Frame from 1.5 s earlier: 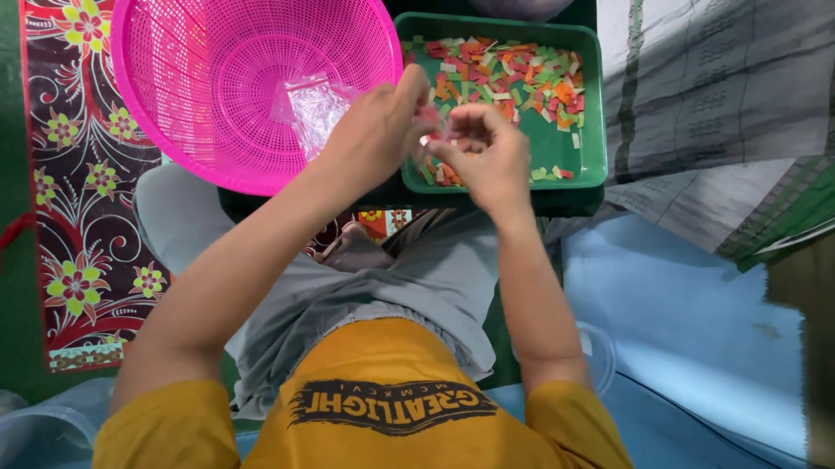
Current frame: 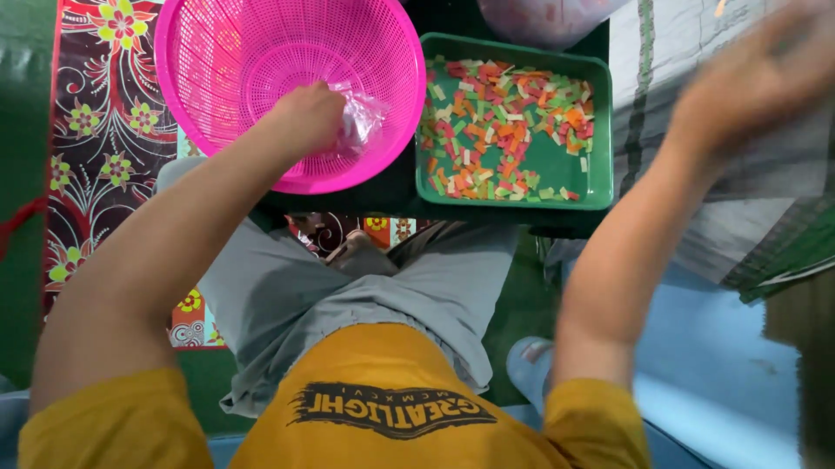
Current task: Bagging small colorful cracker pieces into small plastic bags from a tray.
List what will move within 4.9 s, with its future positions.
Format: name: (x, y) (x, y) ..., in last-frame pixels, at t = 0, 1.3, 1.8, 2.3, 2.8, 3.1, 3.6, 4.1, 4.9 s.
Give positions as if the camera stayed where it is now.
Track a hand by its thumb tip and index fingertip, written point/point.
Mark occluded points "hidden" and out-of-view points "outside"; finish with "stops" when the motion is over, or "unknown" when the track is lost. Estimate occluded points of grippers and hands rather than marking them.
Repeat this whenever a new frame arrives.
small clear zip bag: (352, 117) (422, 212) (418, 241) (421, 263) (451, 185) (454, 161) (467, 147) (463, 143) (456, 187)
red-orange cracker pieces: hidden hidden hidden hidden hidden (512, 145) (505, 129) (470, 129) hidden
left hand: (346, 152)/(328, 139) (416, 240)/(412, 234) (399, 241)/(400, 241) (404, 284)/(403, 269) (432, 198)/(432, 198) (423, 169)/(435, 163) (437, 139)/(454, 134) (445, 137)/(457, 121) (453, 185)/(453, 181)
right hand: (808, 16)/(820, 5) (409, 236)/(432, 230) (417, 249)/(420, 252) (423, 273)/(437, 275) (502, 143)/(538, 124) (514, 141)/(515, 140) (508, 133)/(503, 133) (474, 135)/(474, 132) (465, 184)/(470, 171)

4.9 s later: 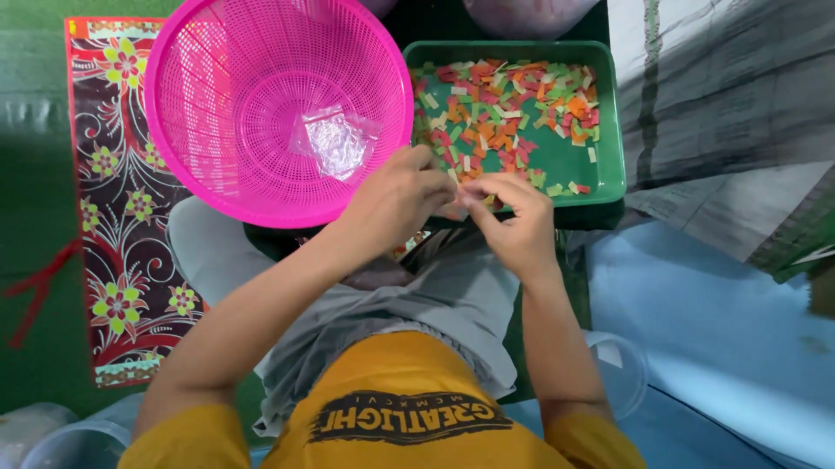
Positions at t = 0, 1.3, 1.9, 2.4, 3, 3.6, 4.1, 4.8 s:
small clear zip bag: hidden (345, 146) (413, 227) (421, 270) (418, 258) (415, 257) (414, 275) (423, 252)
left hand: (450, 199)/(449, 195) (314, 149)/(317, 167) (417, 274)/(419, 248) (406, 264)/(412, 261) (413, 279)/(391, 283) (413, 278)/(407, 275) (411, 272)/(399, 277) (393, 265)/(400, 262)
right hand: (461, 198)/(464, 185) (496, 107)/(504, 85) (424, 247)/(413, 240) (437, 260)/(432, 257) (405, 295)/(416, 279) (422, 272)/(424, 266) (425, 272)/(425, 271) (453, 179)/(457, 176)

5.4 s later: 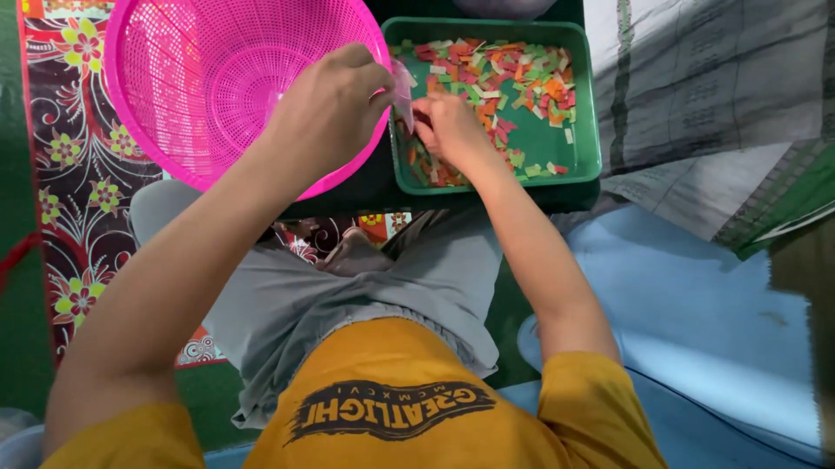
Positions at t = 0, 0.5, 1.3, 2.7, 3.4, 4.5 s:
small clear zip bag: (403, 95) (417, 115) (419, 115) (440, 131) (426, 255) hidden
left hand: (392, 89)/(384, 96) (398, 107)/(402, 117) (398, 111)/(406, 96) (433, 140)/(437, 105) (421, 255)/(420, 253) (288, 267)/(270, 241)
right hand: (417, 120)/(414, 122) (445, 106)/(443, 92) (429, 138)/(437, 114) (429, 151)/(448, 129) (431, 249)/(433, 256) (435, 263)/(430, 259)

